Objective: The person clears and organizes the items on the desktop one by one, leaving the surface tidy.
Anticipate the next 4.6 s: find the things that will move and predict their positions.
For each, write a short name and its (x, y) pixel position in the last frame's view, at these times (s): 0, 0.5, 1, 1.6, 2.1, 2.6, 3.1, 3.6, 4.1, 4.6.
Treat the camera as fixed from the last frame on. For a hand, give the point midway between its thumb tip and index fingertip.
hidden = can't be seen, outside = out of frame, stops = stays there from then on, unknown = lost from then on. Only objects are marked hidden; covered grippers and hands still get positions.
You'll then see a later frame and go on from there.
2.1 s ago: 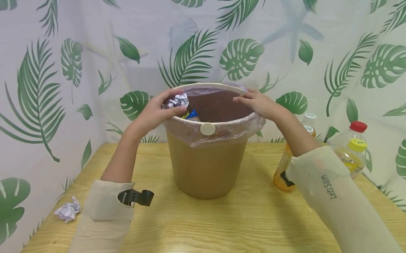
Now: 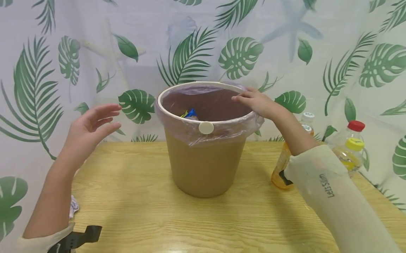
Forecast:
crumpled white paper ball: (73, 207) (73, 207) (73, 207) (73, 207) (65, 207) stops
left hand: (133, 117) (97, 153) (87, 175) (84, 189) (85, 194) (87, 196) stops

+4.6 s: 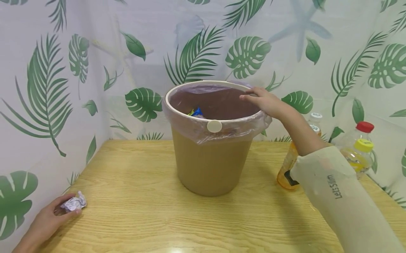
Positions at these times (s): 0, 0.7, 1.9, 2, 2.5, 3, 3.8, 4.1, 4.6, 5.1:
crumpled white paper ball: (75, 203) (77, 203) (97, 189) (99, 187) (117, 173) (130, 160) (144, 134) (146, 127) (148, 120) (149, 110)
left hand: (95, 196) (96, 195) (115, 182) (117, 180) (133, 168) (145, 156) (157, 135) (159, 128) (161, 121) (162, 113)

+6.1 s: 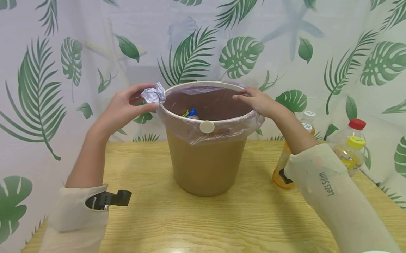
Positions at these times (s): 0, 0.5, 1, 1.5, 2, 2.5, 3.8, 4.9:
crumpled white paper ball: (154, 95) (172, 93) (184, 94) (184, 96) (185, 96) (185, 96) hidden hidden
left hand: (167, 99) (184, 97) (194, 98) (194, 99) (194, 99) (194, 99) (189, 94) unknown

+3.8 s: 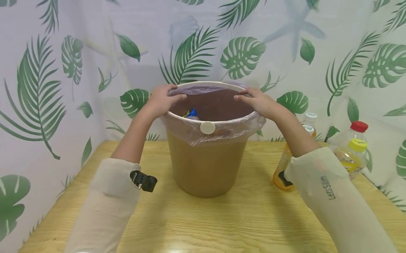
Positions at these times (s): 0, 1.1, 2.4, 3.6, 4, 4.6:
orange-labeled plastic bottle with white cap: (289, 161) (289, 161) (293, 159) (291, 158) (289, 155) (289, 153)
right hand: (240, 99) (265, 92) (298, 146) (294, 146) (293, 144) (294, 142)

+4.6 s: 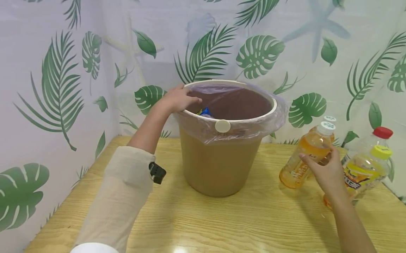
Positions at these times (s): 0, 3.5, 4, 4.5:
orange-labeled plastic bottle with white cap: (306, 157) hidden hidden (298, 78)

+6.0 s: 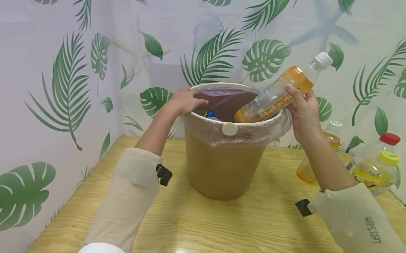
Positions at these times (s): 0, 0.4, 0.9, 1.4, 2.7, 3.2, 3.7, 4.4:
right hand: (289, 85) (289, 85) (289, 88) (299, 90) unknown

